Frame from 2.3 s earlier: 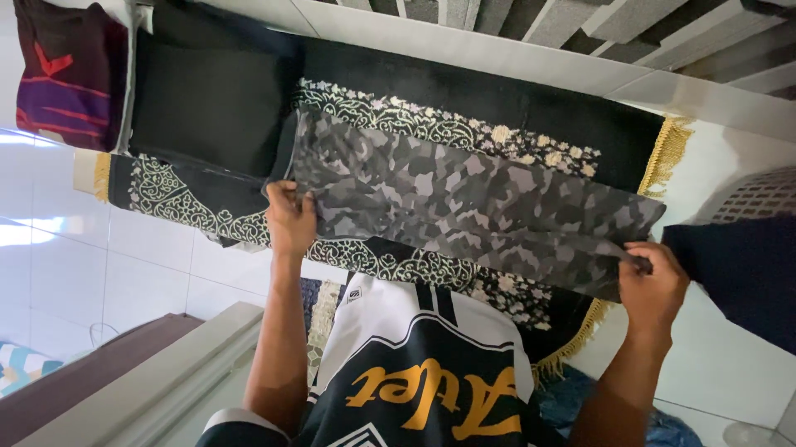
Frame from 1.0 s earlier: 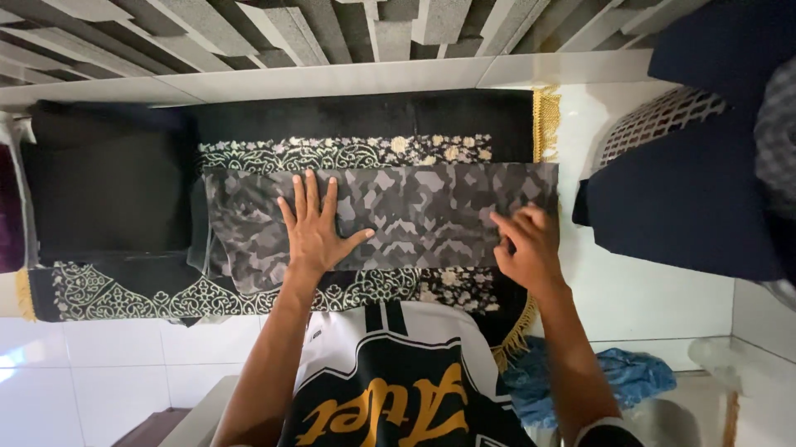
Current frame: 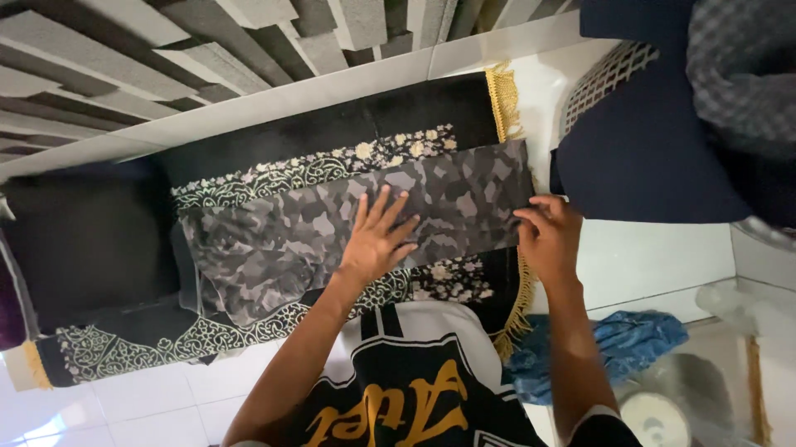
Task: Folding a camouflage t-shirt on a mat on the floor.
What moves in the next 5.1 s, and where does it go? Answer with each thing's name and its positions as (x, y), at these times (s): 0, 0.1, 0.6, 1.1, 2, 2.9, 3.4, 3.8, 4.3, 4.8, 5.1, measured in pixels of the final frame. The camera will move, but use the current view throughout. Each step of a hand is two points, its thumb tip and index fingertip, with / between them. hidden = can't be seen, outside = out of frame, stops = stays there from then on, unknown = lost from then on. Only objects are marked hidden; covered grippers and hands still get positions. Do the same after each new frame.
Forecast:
grey camouflage polo shirt: (363, 223) (366, 225) (375, 233) (378, 237) (379, 234) (375, 245) (385, 221) (378, 216) (372, 213) (360, 209) (351, 211)
left hand: (414, 247)/(417, 218) (414, 247)/(420, 231) (370, 211)/(362, 188) (366, 197)/(364, 191) (369, 216)/(347, 186) (222, 245)/(214, 236) (218, 229)/(208, 215) (208, 228)/(210, 212) (191, 219)/(180, 207) (193, 226)/(195, 214) (222, 288)/(209, 297)
right hand: (524, 219)/(520, 215) (533, 225)/(531, 220) (514, 164)/(528, 161) (525, 154)/(528, 159) (462, 197)/(485, 162) (525, 177)/(534, 167) (538, 126)/(547, 119) (526, 137)/(527, 110) (523, 132)/(522, 109) (488, 139)/(488, 116) (344, 265)/(324, 243)

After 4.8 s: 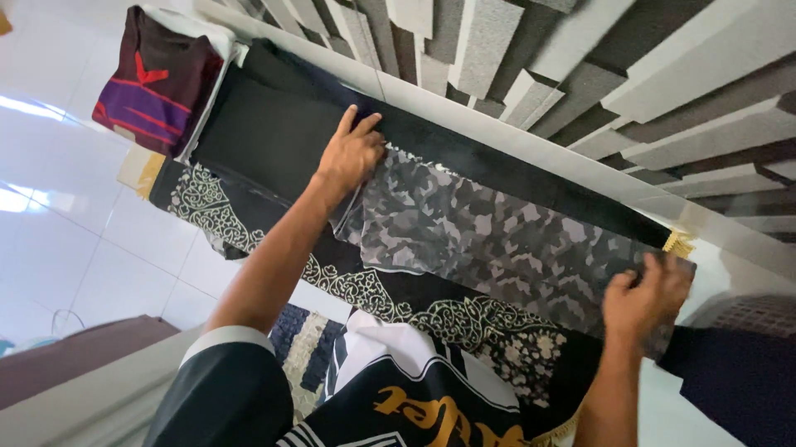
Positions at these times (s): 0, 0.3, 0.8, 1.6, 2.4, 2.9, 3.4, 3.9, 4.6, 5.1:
grey camouflage polo shirt: (500, 246) (501, 242) (488, 236) (469, 240) (475, 235) stops
left hand: (372, 159)/(380, 152) (355, 217)/(342, 216) (361, 255)/(361, 248) (364, 219)/(361, 211) (383, 198)/(384, 175) (412, 214)/(407, 177) (440, 245)/(449, 216) (430, 222)/(420, 183) (432, 222)/(432, 187) (443, 230)/(431, 183)
right hand: (631, 274)/(646, 258) (458, 276)/(459, 248) (441, 253)/(433, 241) (428, 237)/(431, 236) (442, 219)/(451, 197) (429, 217)/(444, 187) (469, 228)/(472, 209) (487, 248)/(504, 229) (465, 234)/(482, 208) (474, 271)/(501, 251)

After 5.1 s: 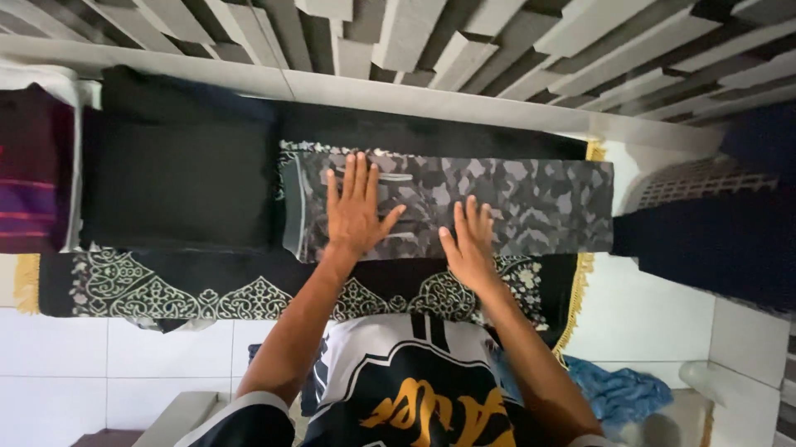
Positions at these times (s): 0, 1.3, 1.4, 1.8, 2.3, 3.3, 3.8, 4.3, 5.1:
grey camouflage polo shirt: (450, 207) (469, 192) (474, 191) (488, 194) (443, 202) (417, 216) stops
left hand: (401, 206)/(371, 164) (440, 199)/(428, 163) (463, 209)/(453, 172) (555, 232)/(551, 200) (467, 208)/(475, 201) (443, 216)/(436, 172) (424, 213)/(412, 183) (472, 242)/(463, 205) (471, 227)/(467, 197)
right hand: (443, 233)/(459, 204) (583, 188)/(623, 178) (587, 186)/(634, 177) (609, 194)/(635, 182) (522, 206)/(525, 184) (493, 209)/(512, 177) (491, 208)/(511, 178) (498, 196)/(523, 165) (515, 221)/(523, 199)

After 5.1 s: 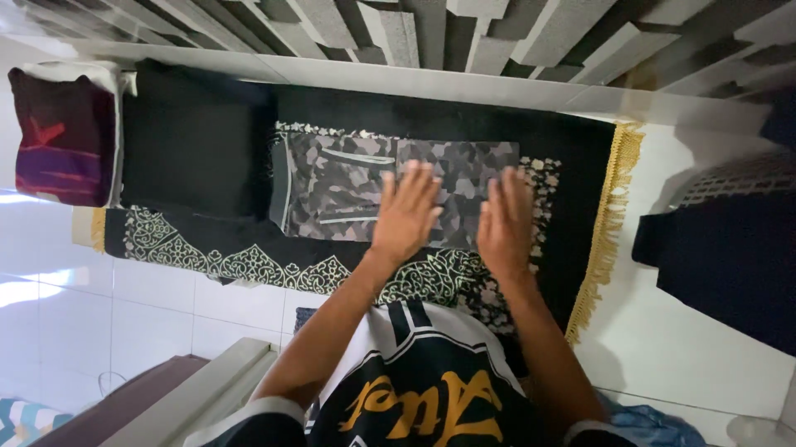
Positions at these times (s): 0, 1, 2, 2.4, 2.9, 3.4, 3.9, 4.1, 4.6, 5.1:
grey camouflage polo shirt: (398, 191) (398, 191) (398, 191) (398, 191) (398, 191) (398, 191) (398, 191) (398, 191) (398, 197) (421, 203)
left hand: (439, 208)/(435, 176) (393, 274)/(388, 247) (438, 203)/(418, 163) (437, 200)/(418, 162) (438, 201)/(418, 162) (439, 199)/(419, 160) (443, 201)/(423, 161) (444, 200)/(426, 162) (460, 208)/(449, 170) (481, 218)/(468, 177)
right hand: (485, 203)/(494, 179) (501, 205)/(512, 177) (492, 184)/(500, 158) (509, 166)/(515, 141) (508, 161)/(507, 158) (505, 153)/(506, 145) (524, 168)/(553, 143) (524, 187)/(539, 172) (507, 201)/(514, 206) (540, 201)/(547, 205)

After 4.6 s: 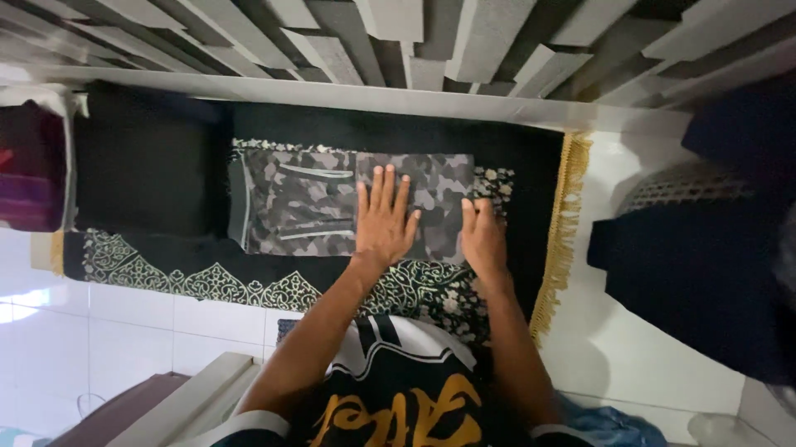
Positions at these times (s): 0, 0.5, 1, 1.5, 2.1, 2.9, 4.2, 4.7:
grey camouflage polo shirt: (357, 205) (376, 210) (297, 212) (298, 217) (311, 210) (311, 210) (329, 230) (308, 244)
left hand: (417, 213)/(404, 175) (437, 223)/(422, 182) (329, 195)/(347, 165) (280, 197)/(298, 170) (229, 187)/(262, 161) (323, 201)/(301, 168) (365, 282)/(352, 236) (285, 175)/(353, 186)
right hand: (464, 204)/(471, 208) (494, 202)/(504, 205) (331, 206)/(349, 208) (347, 208)/(359, 173) (344, 212)/(357, 177) (361, 203)/(374, 168) (386, 223)/(388, 213) (361, 267)/(355, 239)

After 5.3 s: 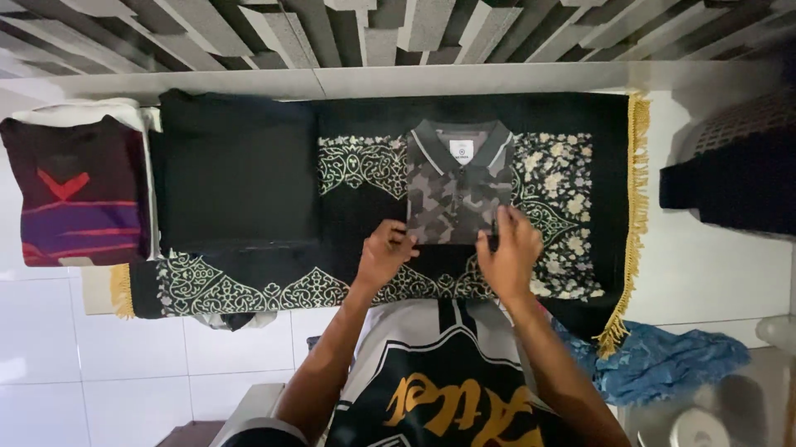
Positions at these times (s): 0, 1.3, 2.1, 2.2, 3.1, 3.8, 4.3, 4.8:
grey camouflage polo shirt: (458, 186) (455, 181) (455, 181) (455, 181) (455, 181) (455, 181) (450, 201) (405, 163)
left hand: (413, 239)/(406, 230) (405, 229)/(396, 225) (447, 198)/(443, 166) (445, 198)/(443, 166) (423, 245)/(415, 215) (456, 229)/(466, 203) (452, 245)/(470, 211) (382, 254)/(384, 253)
right hand: (482, 234)/(498, 206) (513, 218)/(510, 218) (451, 177)/(455, 153) (450, 183)/(457, 156) (513, 227)/(527, 207) (464, 268)/(449, 254) (478, 210)/(439, 204) (454, 166)/(416, 169)

